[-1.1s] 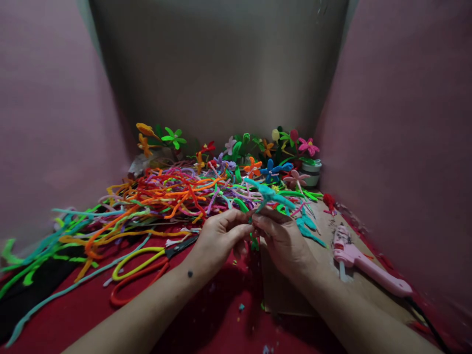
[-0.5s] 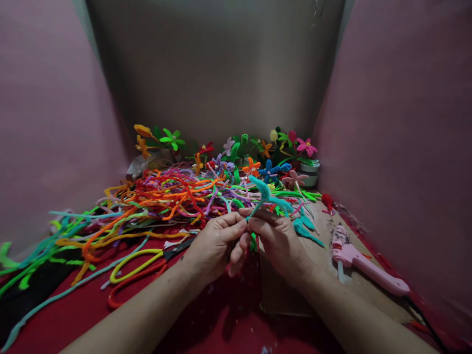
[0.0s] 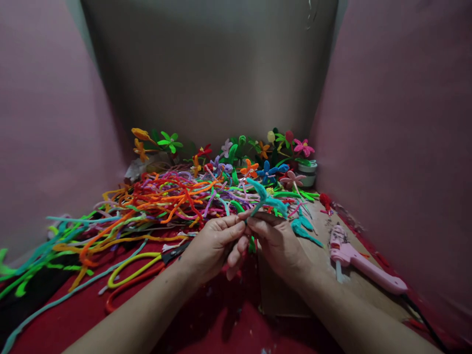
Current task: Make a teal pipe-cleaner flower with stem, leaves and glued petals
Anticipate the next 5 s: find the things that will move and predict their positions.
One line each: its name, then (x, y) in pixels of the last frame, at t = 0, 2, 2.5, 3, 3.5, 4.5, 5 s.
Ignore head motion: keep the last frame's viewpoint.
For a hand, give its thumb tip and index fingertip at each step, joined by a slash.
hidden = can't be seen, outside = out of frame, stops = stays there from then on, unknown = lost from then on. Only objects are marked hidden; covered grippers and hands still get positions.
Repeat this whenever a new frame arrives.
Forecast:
teal pipe-cleaner flower: (263, 198) (262, 211) (255, 215) (255, 212) (255, 207) (255, 209) (248, 229)
left hand: (246, 224)/(255, 224) (231, 202)/(231, 209) (250, 207)/(238, 227) (232, 201)/(239, 219) (258, 234)/(259, 246) (231, 220)/(227, 227) (235, 214)/(250, 194)
right hand: (251, 221)/(243, 224) (255, 222)/(252, 234) (256, 226)/(253, 240) (255, 225)/(253, 241) (256, 224)/(249, 247) (250, 224)/(239, 232) (239, 247)/(233, 256)

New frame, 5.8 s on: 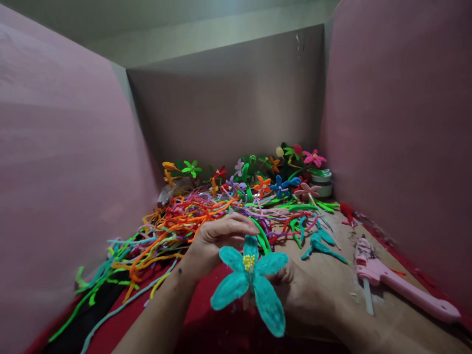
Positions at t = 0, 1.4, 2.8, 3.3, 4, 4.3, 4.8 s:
teal pipe-cleaner flower: (250, 272) (259, 236) (276, 215) (285, 207) (292, 210) (289, 212) (277, 208)
left hand: (249, 243)/(255, 233) (242, 235)/(241, 243) (288, 252)/(289, 238) unknown
right hand: (252, 302)/(256, 319) (259, 256)/(260, 276) (273, 240)/(276, 254) (275, 224)/(273, 235) (279, 225)/(275, 226) (274, 225)/(269, 225) (275, 223)/(274, 240)

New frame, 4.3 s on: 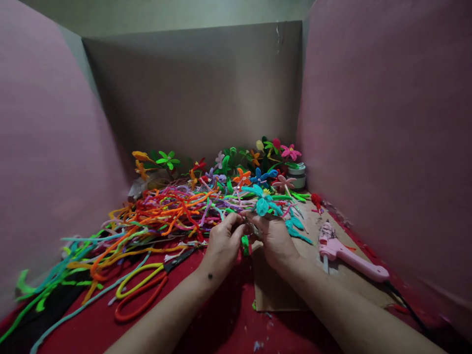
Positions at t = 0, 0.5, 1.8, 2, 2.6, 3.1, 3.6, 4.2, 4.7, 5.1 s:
teal pipe-cleaner flower: (263, 201) (251, 197) (252, 199) (250, 198) (251, 195) (257, 198) (252, 195) (262, 196) (258, 197) (251, 193)
left hand: (248, 226)/(247, 231) (244, 221)/(243, 229) (245, 227)/(244, 237) (244, 230)/(247, 239) (240, 228)/(245, 238) (245, 230)/(243, 235) (239, 231)/(242, 241) (245, 233)/(241, 232) (238, 228)/(240, 237) (236, 231)/(240, 246)
right hand: (248, 214)/(244, 214) (248, 211)/(247, 227) (240, 217)/(235, 222) (238, 218)/(234, 225) (240, 221)/(229, 223) (238, 222)/(231, 221) (238, 222)/(229, 218) (242, 220)/(236, 227) (237, 222)/(230, 219) (237, 221)/(227, 228)

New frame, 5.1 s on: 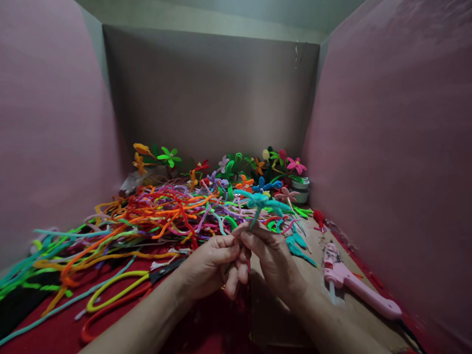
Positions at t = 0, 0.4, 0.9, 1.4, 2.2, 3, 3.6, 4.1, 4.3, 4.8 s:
teal pipe-cleaner flower: (261, 204) (259, 201) (266, 205) (292, 195) (274, 204) (262, 210) (258, 210) (256, 205) (257, 207) (260, 207)
green pipe-cleaner leaf: (232, 223) (232, 223) (232, 223) (232, 223) (239, 224) (242, 214) (242, 214) (240, 211) (240, 210) (243, 209)
brown floral tape roll: hidden (249, 245) (260, 239) (271, 234) (261, 246) hidden hidden hidden hidden hidden
left hand: (240, 245)/(244, 262) (241, 241)/(244, 254) (240, 241)/(243, 257) (243, 241)/(234, 252) (243, 235)/(236, 245) (246, 242)/(243, 240) (245, 241)/(239, 244) stops
right hand: (243, 234)/(233, 240) (252, 228)/(235, 230) (247, 232)/(239, 237) (269, 216)/(260, 220) (256, 229)/(250, 233) (245, 239)/(244, 240) (242, 237)/(244, 251) (244, 242)/(239, 237) (246, 240)/(244, 239) (247, 239)/(246, 240)

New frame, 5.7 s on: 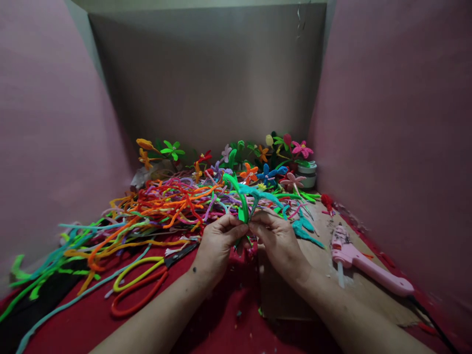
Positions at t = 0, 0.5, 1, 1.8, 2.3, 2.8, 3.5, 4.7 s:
teal pipe-cleaner flower: (259, 195) (260, 195) (264, 194) (265, 194) (263, 191) (258, 191) (262, 192) (255, 185)
green pipe-cleaner leaf: (240, 195) (241, 193) (247, 193) (249, 192) (250, 198) (253, 206) (250, 212) (255, 189)
right hand: (251, 224)/(246, 232) (252, 225)/(248, 230) (250, 221)/(246, 229) (253, 223)/(244, 225) (251, 220)/(245, 218) (248, 226)/(241, 218) (248, 219)/(244, 222) (249, 218)/(239, 216)

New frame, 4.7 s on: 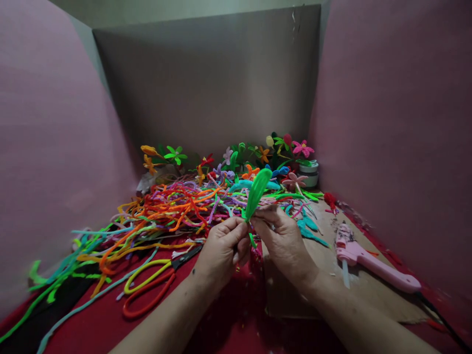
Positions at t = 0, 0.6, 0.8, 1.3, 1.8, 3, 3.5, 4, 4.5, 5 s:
green pipe-cleaner leaf: (257, 191) (248, 191) (250, 192) (245, 198) (250, 198) (283, 188) (254, 205) (265, 187) (248, 195) (248, 200)
left hand: (249, 222)/(245, 234) (251, 226)/(252, 242) (255, 233)/(253, 233) (248, 227)/(251, 232) (252, 226)/(254, 232) (247, 232)/(253, 243) (246, 227)/(246, 239) (249, 226)/(251, 238) (251, 232)/(251, 244) (249, 236)/(251, 250)
right hand: (252, 218)/(242, 217) (253, 224)/(249, 222) (254, 219)/(251, 218) (249, 220)/(240, 220) (250, 223)/(250, 223) (249, 228)/(251, 231) (246, 227)/(240, 221) (251, 221)/(248, 225) (249, 223)/(251, 222) (250, 229)/(250, 231)

